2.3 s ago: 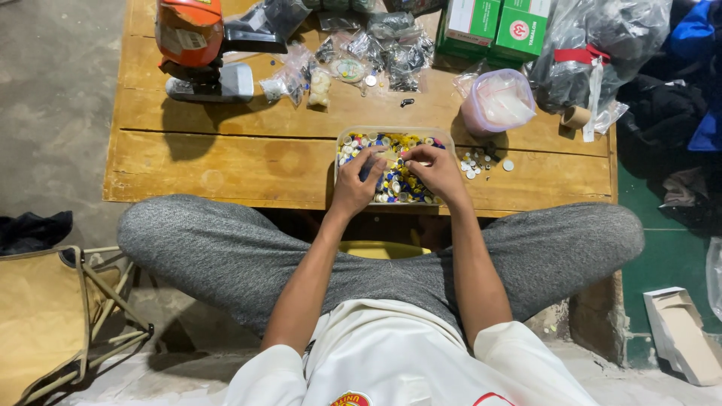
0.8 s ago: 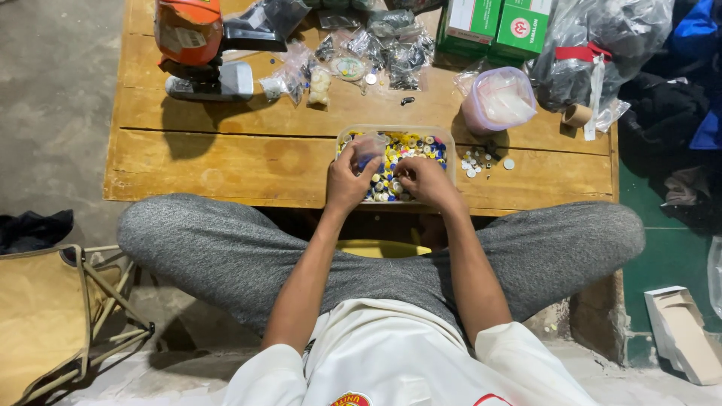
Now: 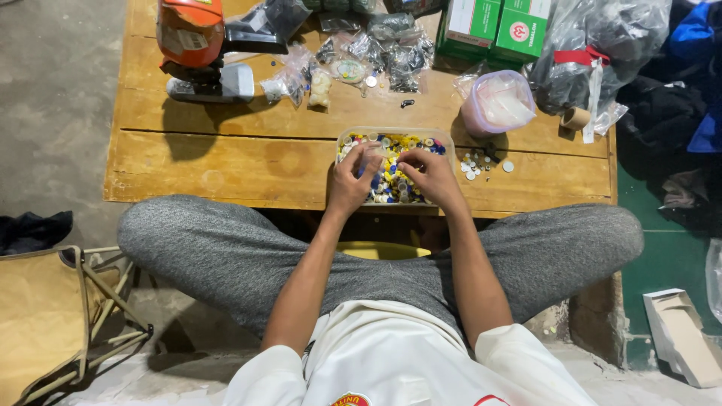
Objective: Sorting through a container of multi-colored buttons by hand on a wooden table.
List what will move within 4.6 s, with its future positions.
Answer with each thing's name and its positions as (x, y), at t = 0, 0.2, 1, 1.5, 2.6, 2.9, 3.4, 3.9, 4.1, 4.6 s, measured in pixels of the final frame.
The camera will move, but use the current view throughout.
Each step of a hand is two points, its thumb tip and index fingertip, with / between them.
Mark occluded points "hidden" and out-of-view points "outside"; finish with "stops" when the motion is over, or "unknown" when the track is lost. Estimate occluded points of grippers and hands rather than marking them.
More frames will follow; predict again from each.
left hand: (382, 157)/(379, 145) (391, 166)/(393, 151) (383, 159)/(386, 151) (380, 159)/(383, 151) (365, 148)/(370, 140) (361, 148)/(362, 137) (369, 154)/(359, 134) stops
right hand: (398, 167)/(395, 158) (406, 156)/(403, 146) (395, 180)/(392, 172) (434, 149)/(437, 143) (504, 139)/(500, 146) (448, 135)/(445, 131) (395, 177)/(392, 166) (411, 159)/(408, 145) (411, 157)/(408, 147) (413, 148)/(409, 141)

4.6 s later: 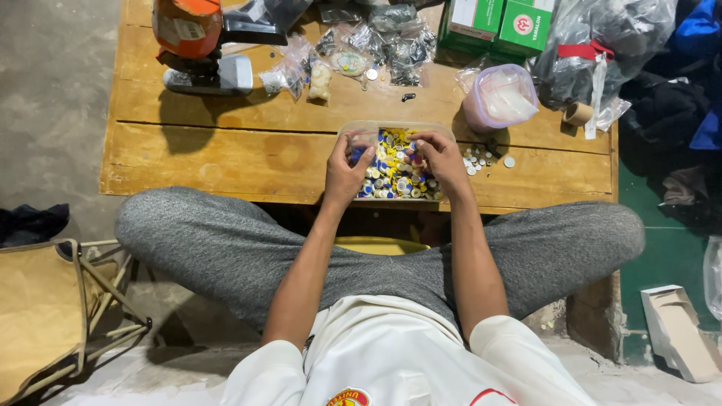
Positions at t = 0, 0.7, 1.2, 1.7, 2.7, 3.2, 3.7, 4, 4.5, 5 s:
small clear plastic bag of blue buttons: (361, 148) (362, 149) (379, 160) (377, 161) (377, 161) (377, 157) (376, 160) (376, 160) stops
left hand: (374, 148)/(365, 131) (377, 150)/(367, 132) (398, 164)/(395, 149) (396, 161)/(396, 154) (395, 158)/(394, 151) (395, 157)/(394, 149) (392, 158)/(390, 145) (392, 158)/(392, 145) (397, 160)/(394, 150) (399, 166)/(397, 150)

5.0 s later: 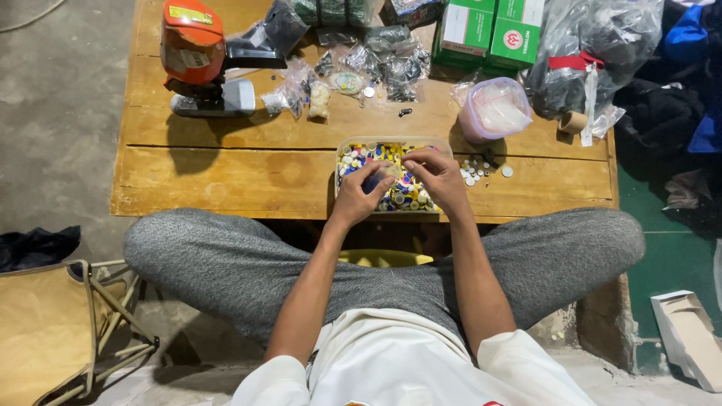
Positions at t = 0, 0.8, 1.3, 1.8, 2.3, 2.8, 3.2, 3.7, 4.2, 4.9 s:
small clear plastic bag of blue buttons: (379, 176) (383, 171) (383, 170) (383, 167) (382, 167) (377, 165) (374, 168) (371, 167) (371, 167) (363, 159)
left hand: (396, 180)/(394, 165) (395, 184)/(385, 160) (395, 183)/(386, 163) (390, 182)/(378, 161) (382, 178)/(373, 163) (380, 172)/(372, 156) (372, 163)/(372, 155) (364, 158)/(368, 152) (366, 160)/(369, 153) (375, 169)/(358, 142)
right hand: (404, 163)/(401, 156) (406, 180)/(402, 168) (410, 172)/(409, 163) (410, 170)/(407, 159) (410, 173)/(407, 161) (415, 153)/(410, 141) (409, 165)/(414, 145) (412, 167)/(406, 158) (396, 176)/(393, 168) (385, 178)/(380, 160)

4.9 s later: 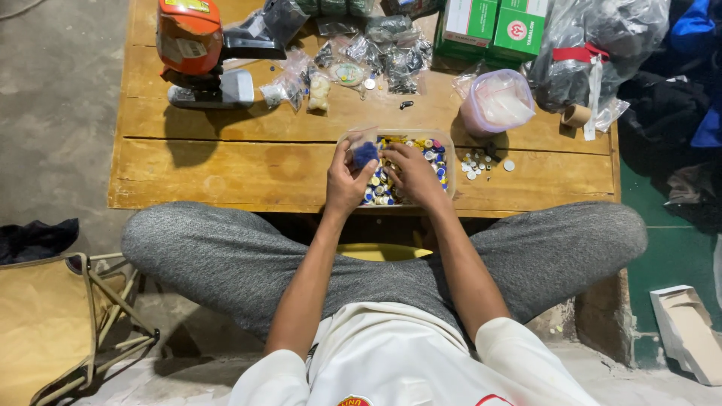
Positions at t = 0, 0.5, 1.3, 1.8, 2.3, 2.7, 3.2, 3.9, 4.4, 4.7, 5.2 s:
small clear plastic bag of blue buttons: (363, 151) (367, 156) (363, 155) (365, 160) (367, 161) (369, 165) (382, 173) (380, 160) (379, 163) (382, 165) (377, 160)
left hand: (376, 161)/(358, 134) (380, 165)/(371, 149) (377, 163)/(370, 145) (386, 162)/(374, 145) (378, 156)/(372, 141) (382, 159)/(380, 149) (399, 174)/(398, 156) (391, 173)/(375, 138) (395, 173)/(383, 147) stops
right hand: (386, 171)/(381, 152) (403, 161)/(402, 149) (405, 164)/(409, 141) (402, 166)/(408, 137) (404, 161)/(406, 156) (408, 157)/(404, 148) (394, 161)/(393, 153) (393, 177)/(396, 157) (399, 164)/(395, 147) (407, 160)/(399, 147) (404, 158)/(398, 151)

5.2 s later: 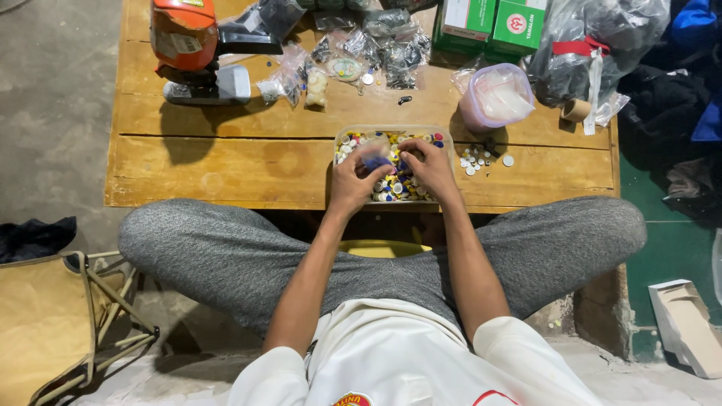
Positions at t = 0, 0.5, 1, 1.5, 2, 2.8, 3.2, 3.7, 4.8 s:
left hand: (394, 171)/(379, 148) (388, 168)/(378, 147) (386, 161)/(376, 145) (378, 155)/(378, 152) (374, 152)/(371, 150) (374, 151)/(376, 150) (385, 163)/(384, 154) (394, 174)/(395, 156) (387, 161)/(385, 148)
right hand: (402, 154)/(397, 148) (401, 157)/(398, 145) (405, 154)/(401, 142) (415, 143)/(410, 135) (410, 155)/(408, 140) (409, 158)/(403, 154) (412, 148)/(405, 141) (395, 160)/(396, 147) (396, 163)/(391, 154)

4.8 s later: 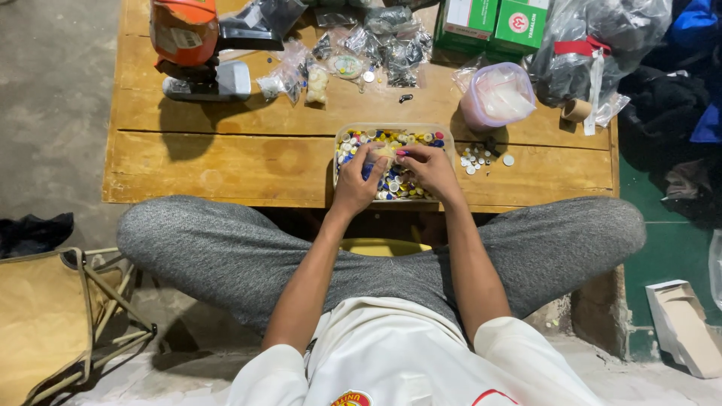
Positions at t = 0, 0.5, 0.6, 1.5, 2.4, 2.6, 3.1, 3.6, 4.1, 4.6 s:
left hand: (388, 160)/(386, 146) (388, 160)/(386, 146) (388, 160)/(386, 147) (387, 160)/(385, 147) (387, 159)/(385, 146) (386, 159)/(384, 146) (387, 161)/(389, 150) (396, 171)/(399, 153) (394, 180)/(397, 152) (399, 183)/(399, 161)
right hand: (397, 162)/(392, 152) (402, 155)/(402, 145) (400, 156)/(401, 147) (397, 153)/(400, 143) (413, 149)/(407, 136) (406, 150)/(406, 140) (400, 155)/(401, 147) (393, 156)/(393, 149) (394, 163)/(394, 156) (401, 156)/(401, 151)

